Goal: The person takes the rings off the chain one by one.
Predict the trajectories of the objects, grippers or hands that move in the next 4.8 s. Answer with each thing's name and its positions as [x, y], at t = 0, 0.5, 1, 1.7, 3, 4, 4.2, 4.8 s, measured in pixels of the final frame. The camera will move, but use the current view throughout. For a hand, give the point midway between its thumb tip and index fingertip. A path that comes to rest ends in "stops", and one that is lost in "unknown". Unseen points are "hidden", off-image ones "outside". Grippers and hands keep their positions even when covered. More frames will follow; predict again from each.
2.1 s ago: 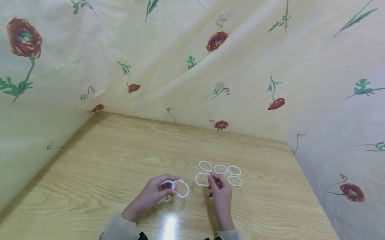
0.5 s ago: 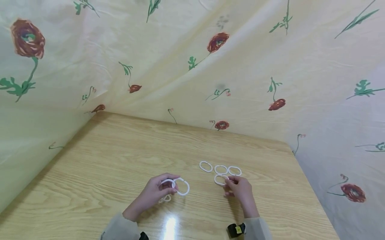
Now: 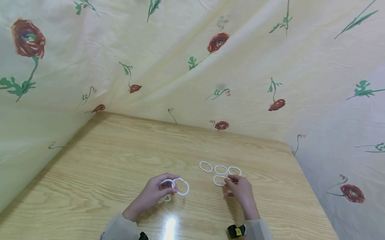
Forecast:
white plastic ring chain: [172, 187] [171, 187] [170, 186] [171, 182] [176, 190] [173, 202] stops
white plastic ring: [182, 187] [181, 185] [180, 184] [186, 182] [194, 180] [194, 190] [192, 192] [188, 196]
white plastic ring: hidden hidden hidden [170, 182] [180, 186] [184, 194] stops
left hand: [185, 184] [184, 183] [183, 181] [184, 182] [182, 185] [184, 194] stops
right hand: [232, 179] [201, 188] [189, 191] [196, 183] [206, 179] [202, 182] [199, 184] [194, 188]

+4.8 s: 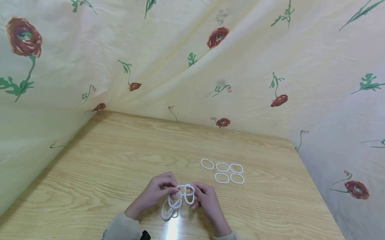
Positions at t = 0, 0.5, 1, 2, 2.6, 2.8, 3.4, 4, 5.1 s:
white plastic ring chain: [174, 199] [175, 199] [175, 198] [174, 193] stops
white plastic ring: [189, 194] [189, 194] [189, 194] [190, 190] [193, 184] [196, 181] [201, 179] [203, 177] [205, 175]
white plastic ring: [185, 190] [185, 189] [185, 189] [183, 182] [181, 180] stops
left hand: [184, 191] [185, 190] [184, 189] [182, 183] [181, 182] stops
right hand: [195, 186] [195, 186] [195, 186] [199, 183] [204, 179] [207, 178] [213, 176] [213, 174] [218, 175]

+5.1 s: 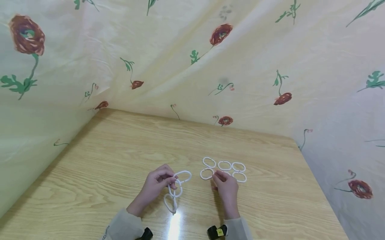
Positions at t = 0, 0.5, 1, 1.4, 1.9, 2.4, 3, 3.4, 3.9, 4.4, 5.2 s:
white plastic ring: [183, 177] [183, 177] [184, 180] [187, 180] [191, 177] [189, 176] [187, 179] stops
left hand: [182, 179] [183, 180] [184, 181] [187, 183] [188, 187] [185, 182] stops
right hand: [220, 174] [202, 176] [197, 180] [199, 178] [203, 175] [201, 177] stops

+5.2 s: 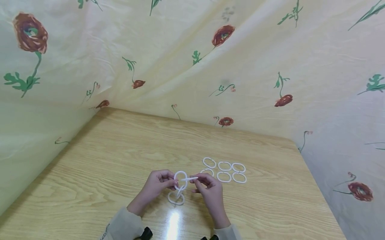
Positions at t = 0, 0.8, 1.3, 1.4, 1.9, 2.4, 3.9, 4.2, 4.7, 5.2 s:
white plastic ring: [190, 179] [190, 177] [197, 173] [200, 171] [203, 161] [199, 157] [192, 161] stops
right hand: [199, 179] [200, 178] [208, 174] [210, 173] [215, 165] [211, 160] [207, 160] [205, 160] [198, 164] [193, 175]

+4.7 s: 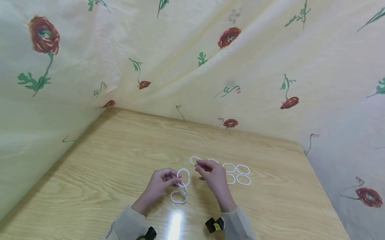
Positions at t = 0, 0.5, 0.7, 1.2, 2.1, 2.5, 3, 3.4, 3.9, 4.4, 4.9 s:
white plastic ring chain: [182, 186] [187, 191] [188, 192] [187, 190] [183, 193] [180, 189] [179, 184] [178, 183] [177, 182] [180, 181] [181, 181]
white plastic ring: [183, 178] [190, 184] [191, 185] [189, 184] [194, 178] [196, 178] [197, 179] [195, 182] [194, 183] [194, 179] [193, 178]
left hand: [187, 179] [194, 184] [195, 186] [196, 184] [194, 193] [189, 190] [183, 182] [181, 180] [180, 179] [183, 180] [184, 182]
right hand: [202, 165] [198, 176] [198, 178] [196, 178] [206, 173] [208, 173] [209, 174] [207, 180] [207, 184] [207, 183] [203, 184]

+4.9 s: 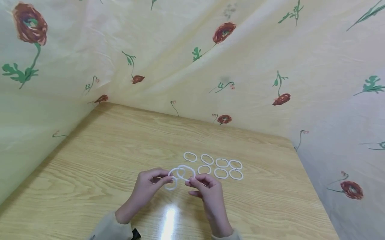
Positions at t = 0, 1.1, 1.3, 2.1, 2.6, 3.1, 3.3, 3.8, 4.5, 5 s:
white plastic ring chain: [175, 177] [178, 177] [178, 177] [178, 176] [178, 175] [175, 172] [175, 171] [174, 168] stops

